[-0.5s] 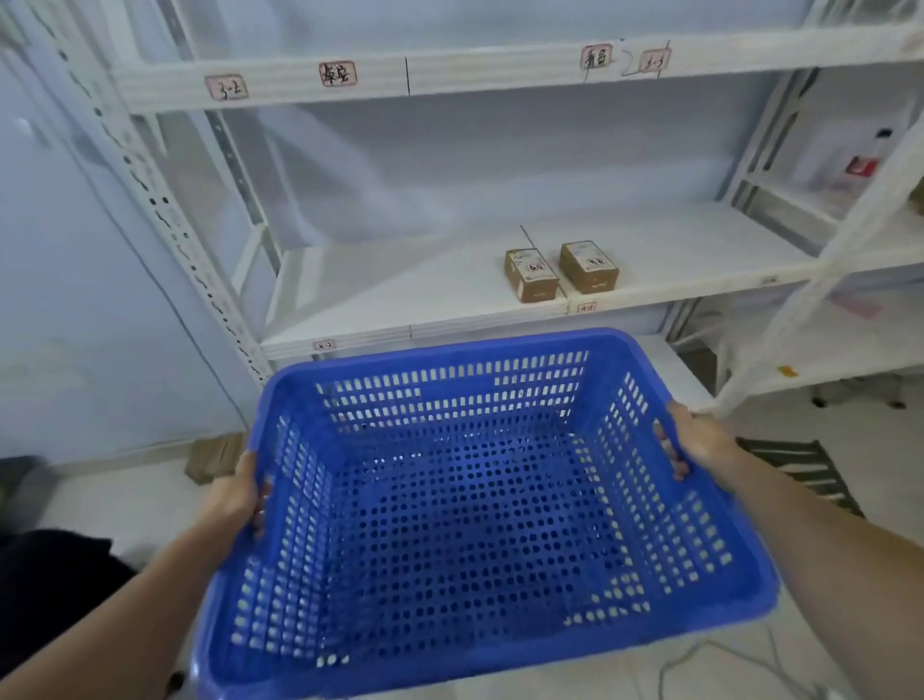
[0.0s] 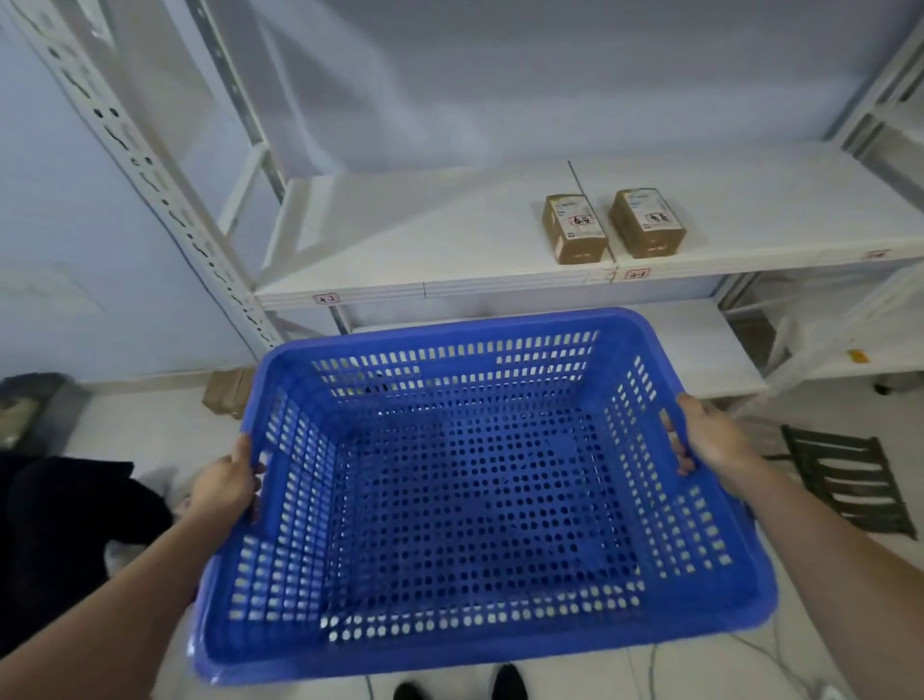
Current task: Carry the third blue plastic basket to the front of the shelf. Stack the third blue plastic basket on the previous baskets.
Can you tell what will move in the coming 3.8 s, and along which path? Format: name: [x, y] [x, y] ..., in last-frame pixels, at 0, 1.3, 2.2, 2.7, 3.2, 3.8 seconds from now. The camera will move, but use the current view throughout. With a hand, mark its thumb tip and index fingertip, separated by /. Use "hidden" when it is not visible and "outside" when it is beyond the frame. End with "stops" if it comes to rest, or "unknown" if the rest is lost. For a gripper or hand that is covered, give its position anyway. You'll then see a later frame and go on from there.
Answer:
blue perforated plastic basket: [474, 494] [461, 467] [458, 470] [451, 464] stops
left hand: [241, 429]/[261, 479] [245, 406]/[259, 450] [243, 404]/[257, 457] [240, 404]/[253, 449] [241, 406]/[253, 454] [237, 426]/[221, 422]
right hand: [680, 394]/[671, 432] [657, 368]/[649, 411] [659, 380]/[657, 433] [653, 376]/[649, 423] [649, 377]/[646, 426] [636, 404]/[665, 386]

